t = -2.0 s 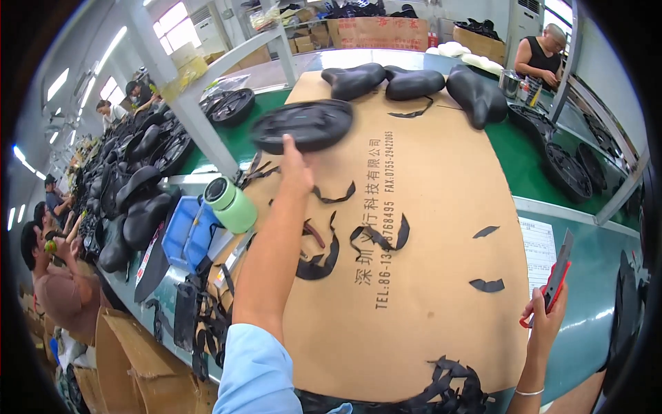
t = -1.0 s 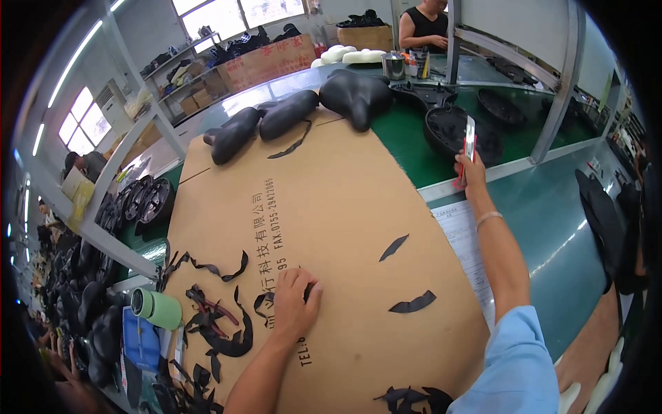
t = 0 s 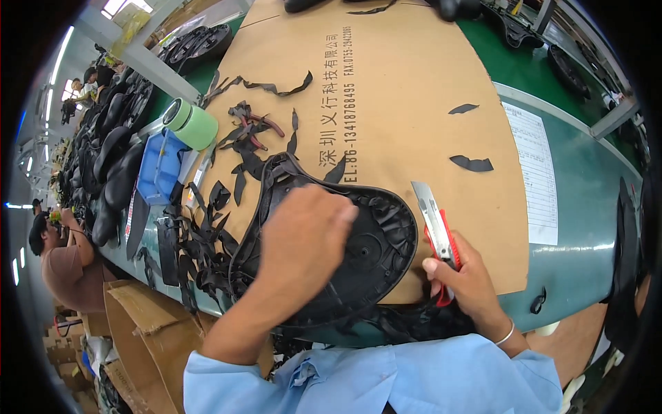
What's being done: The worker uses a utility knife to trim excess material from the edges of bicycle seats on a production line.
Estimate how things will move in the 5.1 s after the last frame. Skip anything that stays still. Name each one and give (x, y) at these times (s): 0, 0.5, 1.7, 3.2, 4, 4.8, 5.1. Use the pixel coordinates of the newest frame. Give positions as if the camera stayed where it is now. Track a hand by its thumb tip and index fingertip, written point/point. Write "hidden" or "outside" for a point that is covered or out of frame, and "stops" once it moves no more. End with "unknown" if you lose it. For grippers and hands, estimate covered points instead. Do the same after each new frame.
red utility knife: (439, 238) (462, 232) (451, 231) (441, 279) (409, 217) (419, 252) (418, 269)
black bicycle seat: (329, 248) (321, 248) (321, 237) (324, 239) (313, 241) (332, 263) (327, 259)
black trim strip: hidden hidden hidden (357, 237) (362, 168) (216, 166) (168, 170)
left hand: (348, 212)/(340, 206) (383, 222)/(366, 217) (397, 226)/(383, 240) (321, 214)/(319, 240) (352, 139)/(349, 147) (151, 160)/(166, 176) (133, 158)/(151, 147)
right hand: (428, 264)/(429, 242) (449, 258)/(452, 228) (468, 253)/(457, 210) (456, 314)/(438, 268) (427, 248)/(414, 193) (431, 291)/(433, 242) (428, 295)/(434, 249)

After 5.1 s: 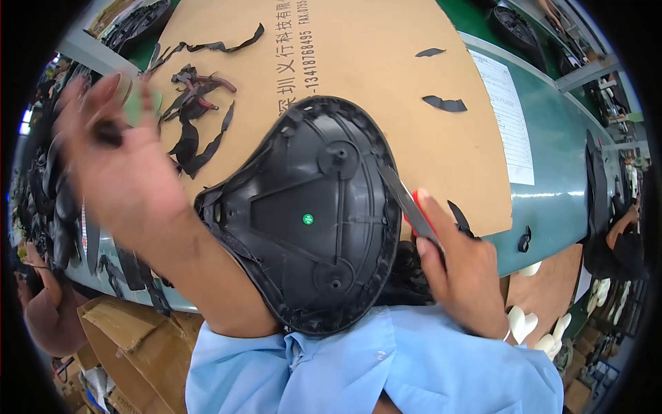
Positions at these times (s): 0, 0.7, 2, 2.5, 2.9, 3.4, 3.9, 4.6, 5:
red utility knife: (414, 212) (382, 183) (357, 70) (397, 136) (429, 186) (405, 186) (526, 131) (525, 49) (510, 50)
black bicycle seat: (308, 215) (237, 177) (301, 217) (310, 218) (316, 218) (304, 221) (282, 11) (175, 14) (175, 14)
black bicycle seat: hidden hidden hidden hidden hidden hidden (539, 15) (533, 28) (509, 13)
left hand: (68, 127)/(87, 106) (203, 206)/(186, 182) (366, 202)/(342, 185) (349, 133)/(338, 149) (285, 60)/(268, 86) (253, 166)/(255, 177) (215, 16)/(233, 20) (309, 35)/(310, 42) (308, 46)/(304, 49)
right hand: (429, 240)/(431, 188) (403, 206)/(384, 163) (362, 112)/(354, 70) (434, 154)/(403, 117) (450, 223)/(431, 169) (383, 242)/(408, 163) (513, 134)/(525, 116) (513, 43)/(517, 41) (496, 51)/(496, 49)

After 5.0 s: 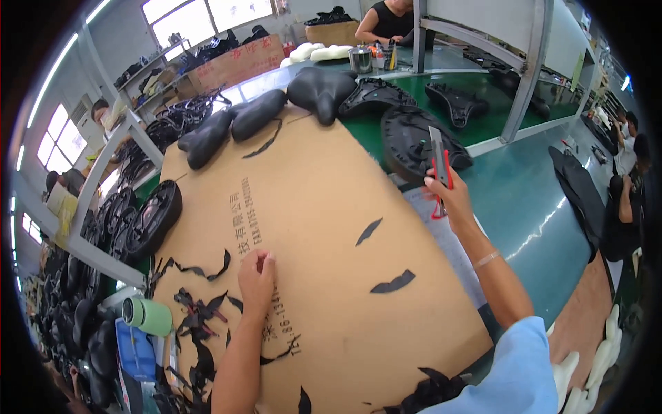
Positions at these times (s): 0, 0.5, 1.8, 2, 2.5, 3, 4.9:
red utility knife: (441, 168) (381, 332) (372, 391) (383, 392) (342, 368) (353, 379) (347, 361)
black bicycle seat: (419, 145) outside outside outside outside outside outside
black trim strip: hidden hidden hidden (314, 394) (289, 379) (263, 360) hidden
left hand: (270, 257)/(268, 258) (254, 377)/(241, 353) (333, 402)/outside (319, 403)/outside (299, 371)/(292, 376) (242, 346)/(246, 363) (301, 354)/(293, 342)
right hand: (428, 179)/(429, 173) (367, 365)/(364, 340) (412, 397)/(369, 385) (413, 399)/(367, 390) (378, 376)/(341, 358) (383, 399)/(352, 373) (371, 366)/(343, 350)

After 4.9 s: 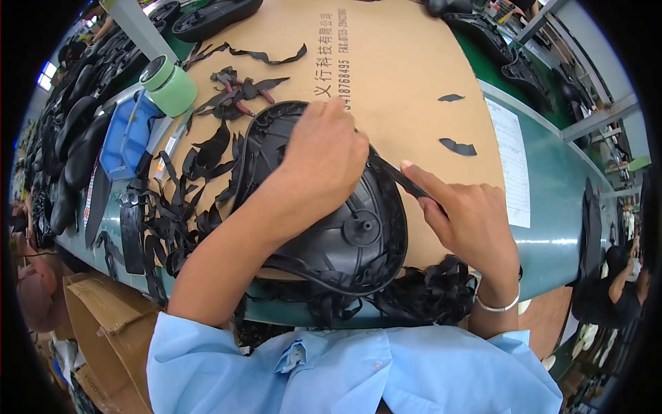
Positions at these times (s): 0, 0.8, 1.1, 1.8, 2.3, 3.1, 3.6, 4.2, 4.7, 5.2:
red utility knife: (408, 183) (414, 177) (448, 210) (443, 209) (428, 166) (408, 186) (435, 223) (422, 238) (418, 185) (505, 138)
black bicycle seat: (321, 207) (337, 259) (330, 267) (333, 275) (328, 264) (330, 260) (328, 263) (327, 271) (319, 268) (407, 221)
black trim strip: hidden hidden (166, 189) (133, 149) (318, 163) (279, 163) hidden hidden hidden hidden
black trim strip: hidden hidden hidden hidden hidden hidden (353, 189) (340, 184) (321, 150) (321, 150)
left hand: (360, 155)/(358, 139) (147, 215)/(209, 255) (57, 159)/(64, 181) (90, 107)/(101, 107) (320, 191)/(305, 180) (376, 195)/(356, 211) (314, 150)/(316, 166) (304, 135)/(296, 160) (354, 169)/(339, 177) (384, 149)/(392, 148)
right hand: (428, 200)/(412, 166) (450, 183)/(416, 165) (465, 227)/(436, 191) (469, 230)/(442, 191) (430, 189)/(428, 143) (443, 201)/(418, 170) (464, 253)/(437, 204) (444, 271)/(437, 216) (396, 225)/(427, 172) (482, 162)/(502, 129)

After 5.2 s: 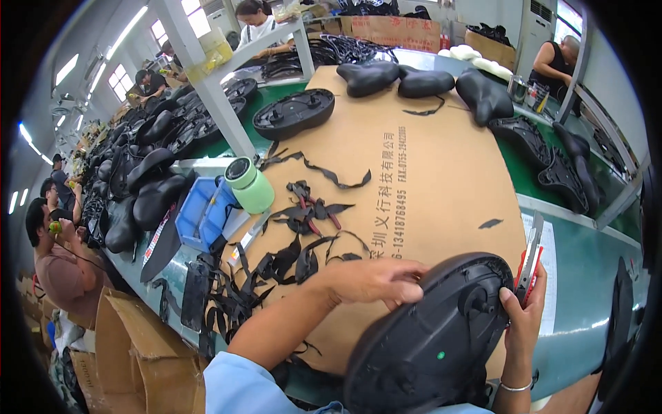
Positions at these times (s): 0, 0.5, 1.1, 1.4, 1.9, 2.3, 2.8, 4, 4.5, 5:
red utility knife: (530, 267) (543, 270) (541, 192) (547, 184) (546, 245) (494, 346) (450, 312) (442, 340) (438, 325) (428, 297)
black bicycle seat: (434, 342) (311, 110) (260, 111) stops
black bicycle seat: (564, 181) (564, 181) (564, 181) (566, 185) (536, 215) (441, 284) (357, 341) (353, 341) (358, 336) (348, 318)
left hand: (423, 293)/(433, 282) (303, 119)/(308, 122) (413, 210)/(411, 211) (409, 211)/(406, 211) (418, 213)/(412, 211) (412, 256)/(408, 243) (410, 309)/(387, 316) (411, 340)/(393, 351) (399, 293)/(391, 310) (401, 249)/(387, 259)
right hand: (506, 292)/(529, 257) (535, 271)/(544, 258) (531, 197)/(538, 188) (539, 185)/(545, 181) (531, 257)/(534, 244) (471, 358)/(476, 339) (446, 320)/(438, 310) (459, 362)/(440, 331) (456, 350)/(443, 312) (445, 325)/(436, 283)

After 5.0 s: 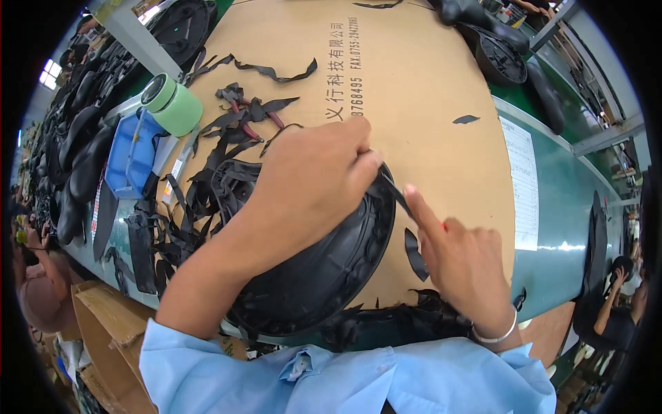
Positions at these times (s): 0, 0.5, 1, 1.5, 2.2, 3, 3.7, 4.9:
red utility knife: (407, 205) (409, 234) (404, 232) (419, 225) (427, 216) (426, 248) (463, 198) (507, 83)
black bicycle seat: (308, 243) (317, 233) (323, 225) (327, 221) (336, 289) (332, 295) (360, 274) outside
black trim strip: hidden hidden hidden hidden (195, 252) (275, 171) hidden hidden
left hand: (368, 142)/(350, 156) (281, 91)/(291, 93) (313, 101)/(310, 115) (358, 151)/(349, 148) (143, 211)/(198, 254) (277, 150)/(270, 187) (346, 226)/(331, 209) (347, 89)/(340, 74)
right hand: (430, 239)/(416, 186) (414, 265)/(411, 213) (423, 262)/(412, 215) (439, 247)/(422, 206) (459, 227)/(424, 210) (452, 272)/(430, 230) (440, 233)/(462, 187) (498, 79)/(502, 78)

